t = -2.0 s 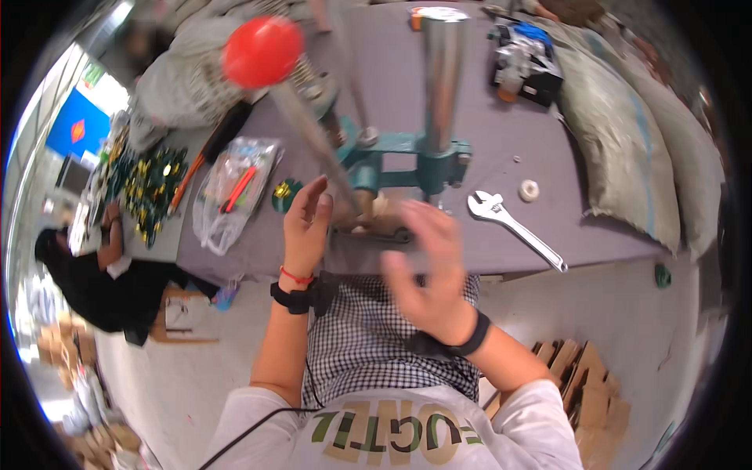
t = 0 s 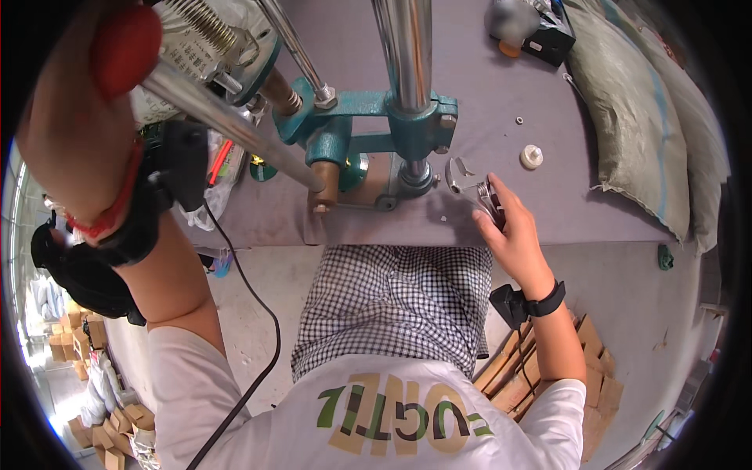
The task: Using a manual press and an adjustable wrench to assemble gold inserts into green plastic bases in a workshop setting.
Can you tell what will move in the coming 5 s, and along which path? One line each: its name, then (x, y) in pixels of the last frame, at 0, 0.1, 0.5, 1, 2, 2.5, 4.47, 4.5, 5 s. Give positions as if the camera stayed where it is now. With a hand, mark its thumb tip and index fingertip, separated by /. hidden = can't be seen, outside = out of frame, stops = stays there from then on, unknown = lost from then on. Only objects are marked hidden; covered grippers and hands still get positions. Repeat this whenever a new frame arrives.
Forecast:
silver adjustable wrench: (488, 200) (487, 207) (509, 229) (506, 177) (529, 149) (535, 142) (515, 154) (515, 154) (511, 142)
right hand: (483, 217)/(494, 180) (481, 226)/(491, 191) (503, 237)/(499, 243) (500, 192)/(504, 193) (509, 159)/(522, 153) (511, 154)/(533, 142) (497, 162)/(494, 171) (496, 163)/(493, 171) (516, 105)/(488, 141)

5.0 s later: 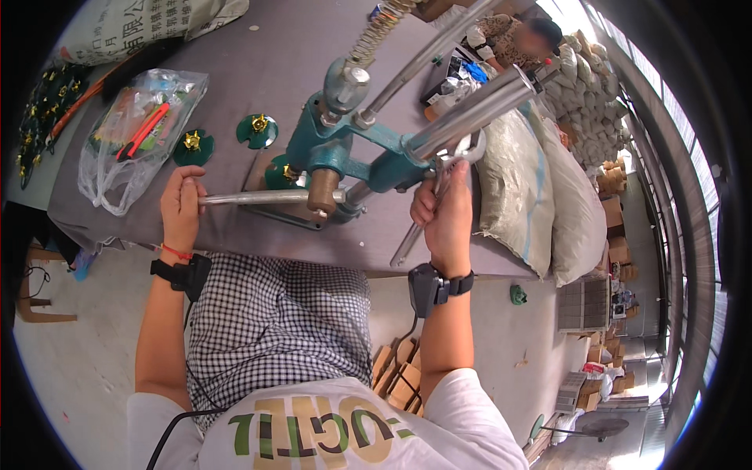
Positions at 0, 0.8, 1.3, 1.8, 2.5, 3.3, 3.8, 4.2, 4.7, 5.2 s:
silver adjustable wrench: (437, 188) (430, 249) (431, 249) (425, 244) (452, 241) (399, 253) (386, 247) (373, 246) (409, 258) (389, 255)
teal manual press with red-knobbed lever: (353, 155) (356, 187) (353, 191) (356, 188) (356, 186) (349, 184) (349, 188) (351, 184) (358, 186) (347, 174)
left hand: (188, 178)/(200, 171) (194, 160)/(207, 156) (192, 161)/(204, 157) (193, 161)/(205, 156) (194, 160)/(207, 155) (187, 160)/(199, 154) (185, 161)/(197, 155) (184, 162)/(196, 155) (188, 162)/(202, 156) (198, 131)/(211, 129)
right hand: (468, 164)/(433, 184) (421, 258)/(416, 252) (420, 255)/(416, 249) (417, 248)/(408, 251) (439, 254)/(448, 253) (387, 259)/(385, 260) (388, 251)/(369, 259) (381, 249)/(359, 256) (408, 259)/(394, 265) (378, 259)/(375, 261)

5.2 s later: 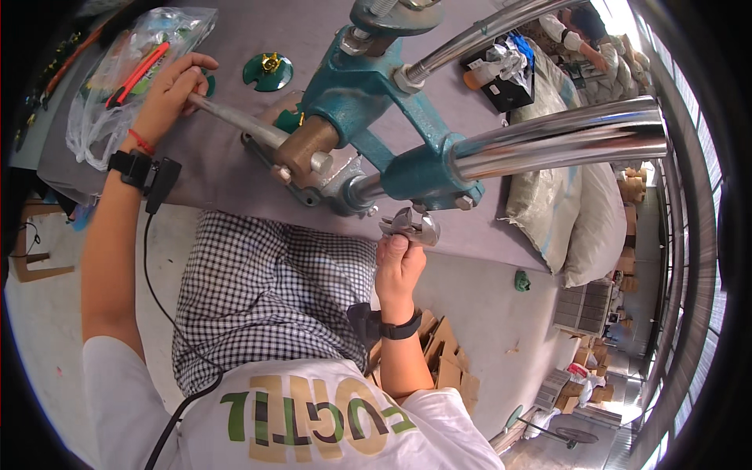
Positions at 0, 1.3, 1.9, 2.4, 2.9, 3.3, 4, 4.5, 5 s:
silver adjustable wrench: (408, 233) (415, 234) (404, 227) (423, 229) (415, 230) (407, 231) (386, 239) (414, 237) (411, 233)
teal manual press with red-knobbed lever: (371, 132) (391, 142) (366, 144) (354, 132) (367, 137) (374, 139) (379, 142) (377, 144) (372, 145)
right hand: (396, 237)/(391, 236) (408, 234)/(393, 243) (396, 227)/(395, 222) (402, 230)/(417, 226) (394, 231)/(393, 227) (397, 234)/(386, 238) (394, 238)/(369, 231) (387, 237)/(392, 225) (385, 232)/(388, 227)

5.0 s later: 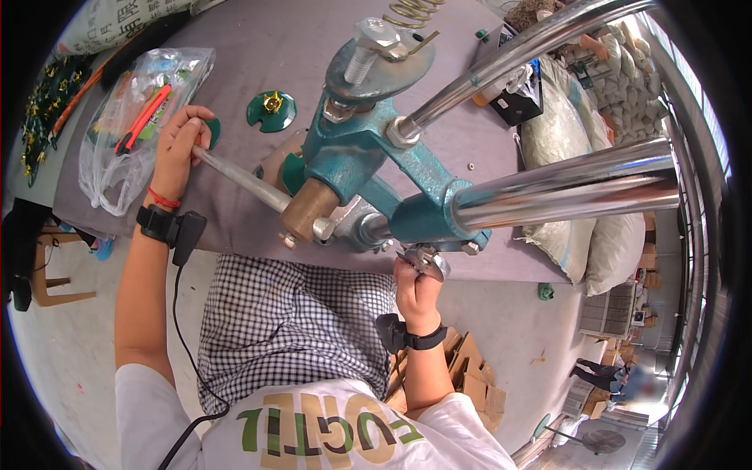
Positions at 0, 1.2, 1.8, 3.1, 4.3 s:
teal manual press with red-knobbed lever: (378, 180) (380, 169) (381, 175) (388, 178) (399, 165)
right hand: (398, 266)/(400, 260) (401, 265)/(398, 266) (399, 267)/(404, 257) (406, 267)/(407, 270) (420, 257)/(414, 268)

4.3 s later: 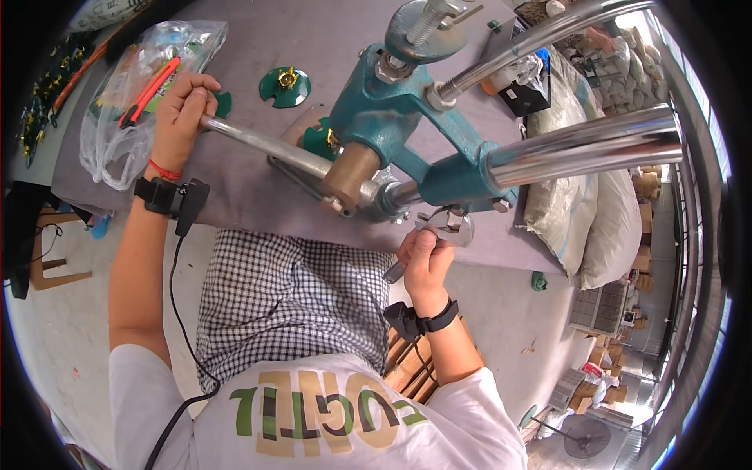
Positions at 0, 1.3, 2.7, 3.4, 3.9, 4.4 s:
silver adjustable wrench: (432, 235) (422, 233) (431, 260) (422, 270) (418, 274) (415, 278)
teal manual press with red-knobbed lever: (408, 145) (389, 153) (389, 177) (363, 196) (316, 199) (333, 201)
left hand: (203, 91)/(217, 88) (264, 138)/(281, 119) (301, 164)/(280, 165) (290, 165)/(277, 160) (263, 172)/(269, 147) (263, 166)/(263, 152)
right hand: (426, 234)/(418, 246) (411, 235)/(406, 233) (417, 262)/(413, 261) (394, 272)/(406, 251) (386, 296)/(382, 282) (389, 271)/(384, 268)

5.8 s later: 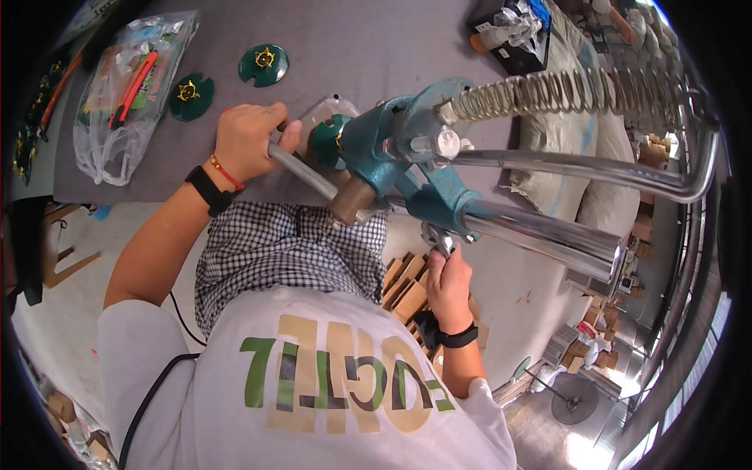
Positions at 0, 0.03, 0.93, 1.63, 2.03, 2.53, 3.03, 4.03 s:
silver adjustable wrench: (441, 242) (441, 240) (432, 235) (429, 238) (423, 238) (435, 259) (446, 268) (442, 270)
teal manual press with red-knobbed lever: (399, 170) (399, 170) (393, 167) (445, 196) (471, 216) (573, 269) (601, 217) (568, 191)
left hand: (297, 124)/(277, 128) (298, 124)/(278, 128) (299, 143)/(288, 133) (405, 215)/(447, 52) (414, 214)/(410, 187) (612, 282)/(600, 246) (607, 311)/(596, 287) (592, 307)/(598, 297)
right hand: (429, 255)/(438, 249) (430, 253)/(438, 247) (414, 240)/(419, 230) (413, 243)/(424, 243) (410, 244)/(425, 250) (415, 252)/(426, 251) (429, 261)/(436, 258) (436, 273)/(442, 280)

